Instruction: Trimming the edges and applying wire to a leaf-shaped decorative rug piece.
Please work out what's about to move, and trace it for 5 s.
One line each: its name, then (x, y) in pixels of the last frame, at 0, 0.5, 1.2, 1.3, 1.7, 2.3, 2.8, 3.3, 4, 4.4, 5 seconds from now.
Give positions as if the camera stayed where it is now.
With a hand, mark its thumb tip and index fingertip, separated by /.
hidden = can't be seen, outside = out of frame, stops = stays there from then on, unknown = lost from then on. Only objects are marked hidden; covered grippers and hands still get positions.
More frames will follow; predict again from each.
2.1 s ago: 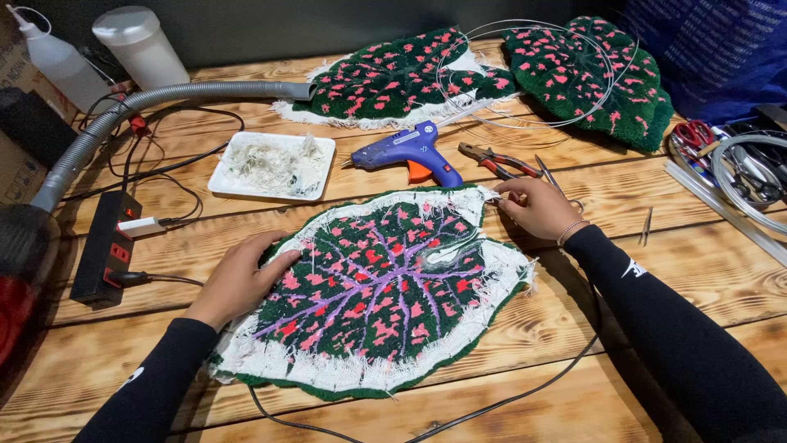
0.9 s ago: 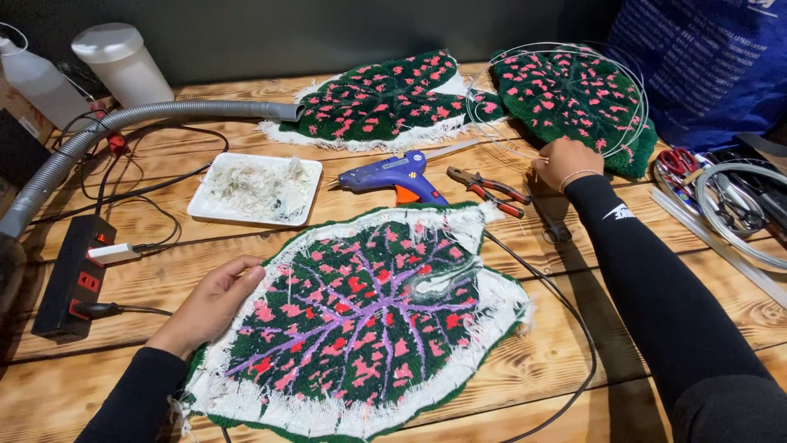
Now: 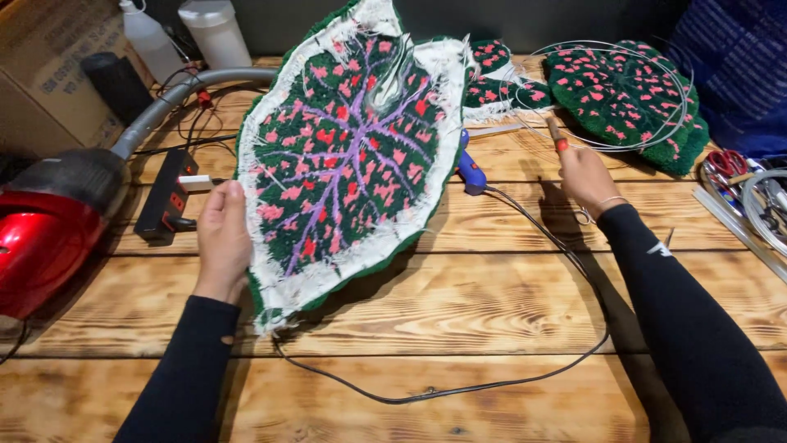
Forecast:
leaf-shaped rug with purple veins and white border: (348, 160) (426, 176) (296, 265) (274, 267) (281, 282) (298, 270) (291, 259) (298, 257) stops
red and black handled pliers: (559, 141) (540, 114) (369, 144) (368, 144) (354, 140) (334, 129) (423, 163) (508, 226) (500, 246) (495, 250) (499, 256)
left hand: (233, 186)/(249, 187) (337, 235)/(351, 234) (283, 333)/(314, 338) (259, 337)/(292, 331) (250, 346)/(285, 343) (268, 323)/(305, 323) (293, 309)/(329, 312) (392, 311)/(409, 316) (445, 265)/(439, 226) (448, 265)/(433, 220) (444, 263)/(424, 217)
right hand: (555, 153)/(560, 166) (510, 143)/(515, 140) (359, 169)/(365, 178) (356, 170)/(366, 170) (347, 172)/(357, 167) (330, 152)/(337, 155) (426, 184)/(438, 185) (507, 247)/(515, 241) (524, 252)/(518, 252) (505, 257)/(514, 263) (513, 273)/(503, 271)

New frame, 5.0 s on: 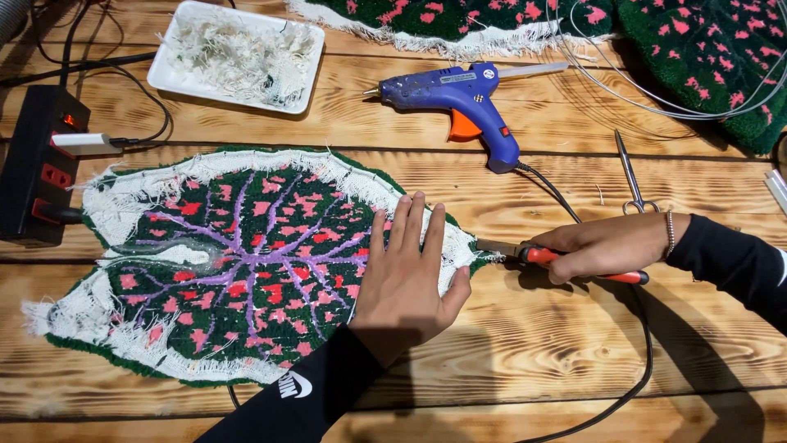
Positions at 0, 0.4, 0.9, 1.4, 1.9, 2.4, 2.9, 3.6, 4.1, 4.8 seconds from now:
red and black handled pliers: (529, 253) (534, 256) (533, 249) (538, 255) (531, 250) (519, 252) (519, 266) (518, 272) (522, 274) (541, 272)
left hand: (463, 270)/(435, 204) (464, 271)/(431, 205) (466, 270)/(451, 207) (470, 276)/(454, 214) (470, 271)/(450, 211) (474, 286)/(450, 230) (483, 303)/(466, 235) (477, 300)/(460, 238) (477, 300)/(459, 240) (472, 272)/(478, 219)
right hand: (544, 275)/(523, 259) (544, 291)/(549, 275) (556, 280)/(539, 238) (564, 283)/(542, 228) (547, 280)/(538, 229) (536, 282)/(512, 224) (515, 292)/(504, 227) (523, 298)/(516, 237) (529, 300)/(536, 250) (553, 312)/(546, 248)

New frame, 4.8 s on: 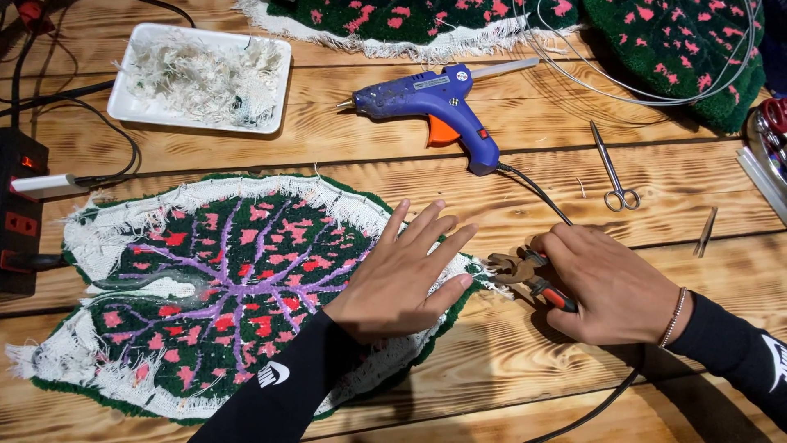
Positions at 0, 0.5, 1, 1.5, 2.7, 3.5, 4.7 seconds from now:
leaf-shaped rug with purple veins and white border: (252, 293) (252, 293) (252, 293) (252, 293) (252, 293) (270, 291) (288, 304)
red and black handled pliers: (532, 273) (527, 278) (533, 283) (534, 287) (548, 276) (529, 302) (548, 288)
left hand: (465, 280)/(468, 226) (475, 291)/(470, 220) (479, 292)/(472, 222) (480, 295)/(472, 224) (468, 289)/(458, 243) (469, 302)/(458, 262) (500, 283)/(449, 234)
right hand: (547, 313)/(536, 249) (540, 317)/(532, 261) (552, 319)/(518, 294) (544, 319)/(519, 297) (567, 300)/(536, 305) (564, 320)/(520, 327) (567, 315)/(546, 321)

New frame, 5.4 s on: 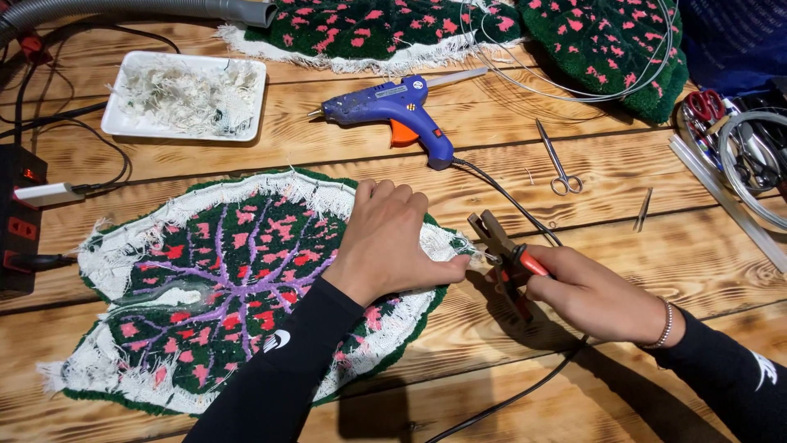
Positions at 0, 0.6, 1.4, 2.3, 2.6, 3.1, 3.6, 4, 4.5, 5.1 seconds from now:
leaf-shaped rug with purple veins and white border: (261, 293) (257, 291) (249, 294) (244, 296) (243, 293) (232, 297) (232, 301) (231, 302) (232, 301) (221, 301)
red and black handled pliers: (508, 256) (481, 273) (479, 271) (466, 260) (469, 256) (476, 255) (493, 257) (479, 261) (473, 259) (468, 257)
left hand: (461, 266)/(414, 224) (459, 264)/(418, 219) (454, 254)/(413, 210) (447, 253)/(415, 214) (443, 259)/(415, 211) (440, 253)/(410, 208) (439, 252)/(408, 207) (440, 251)/(409, 204) stops
right hand: (523, 283)/(513, 286) (493, 302)/(469, 301) (490, 292)/(454, 283) (467, 291)/(480, 279) (470, 290)/(481, 286) (472, 297)/(464, 270) (495, 296)/(490, 270) (487, 303)/(475, 297) (475, 304)/(470, 288) (469, 295)/(470, 276)

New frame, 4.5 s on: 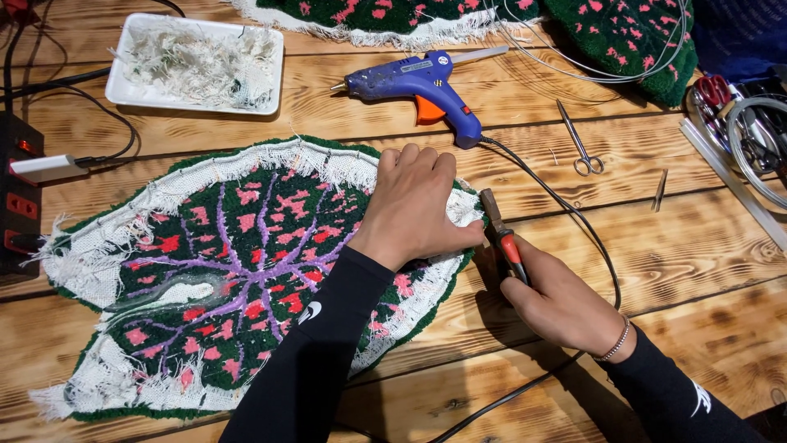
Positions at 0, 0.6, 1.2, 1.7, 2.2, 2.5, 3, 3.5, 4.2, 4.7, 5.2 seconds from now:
leaf-shaped rug with purple veins and white border: (267, 277) (256, 278) (252, 279) (242, 298) (252, 299) (254, 301) (271, 297) (273, 291) (286, 288) stops
red and black handled pliers: (503, 237) (497, 236) (494, 236) (503, 222) (501, 214) (499, 212) (504, 213) (508, 221) (547, 211) (528, 157) (524, 122)
left hand: (477, 231)/(443, 181) (473, 228)/(445, 180) (473, 227)/(444, 178) (474, 210)/(441, 168) (474, 202)/(441, 162) (472, 201)/(441, 164) (480, 204)/(442, 161) (478, 211)/(441, 167) (485, 201)/(446, 169) (476, 201)/(445, 173) (475, 207)/(452, 175)
right hand: (506, 281)/(498, 267) (500, 273)/(498, 255) (496, 272)/(490, 234) (482, 240)/(494, 251) (473, 237)/(492, 247) (474, 237)/(494, 253) (489, 237)/(502, 241) (500, 245)/(508, 244) (519, 237)/(532, 248) (496, 198)/(502, 175) (492, 166)/(501, 147)

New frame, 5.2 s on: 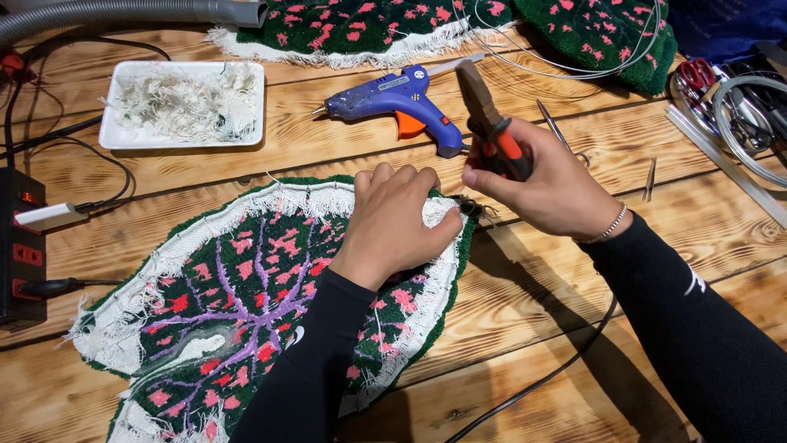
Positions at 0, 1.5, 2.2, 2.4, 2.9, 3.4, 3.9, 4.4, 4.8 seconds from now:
leaf-shaped rug with purple veins and white border: (277, 316) (294, 317) (273, 323) stops
red and black handled pliers: (494, 133) (231, 15) (524, 179) (517, 188) (519, 194) (527, 232) (504, 232) (501, 218) (500, 215)
left hand: (456, 219)/(432, 188) (450, 225)/(418, 201) (462, 245)/(447, 196) (462, 243)/(453, 195) (477, 243)/(466, 204) (475, 221)/(454, 201) (476, 232)/(458, 199) (480, 235)/(460, 200) (485, 238)/(468, 202)
right hand: (468, 178)/(475, 158) (214, 50)/(234, 58) (519, 201)/(497, 200) (514, 208)/(491, 205) (513, 221)/(492, 211) (532, 261)/(531, 242) (507, 255)/(495, 212) (506, 239)/(493, 190) (506, 233)/(492, 179)

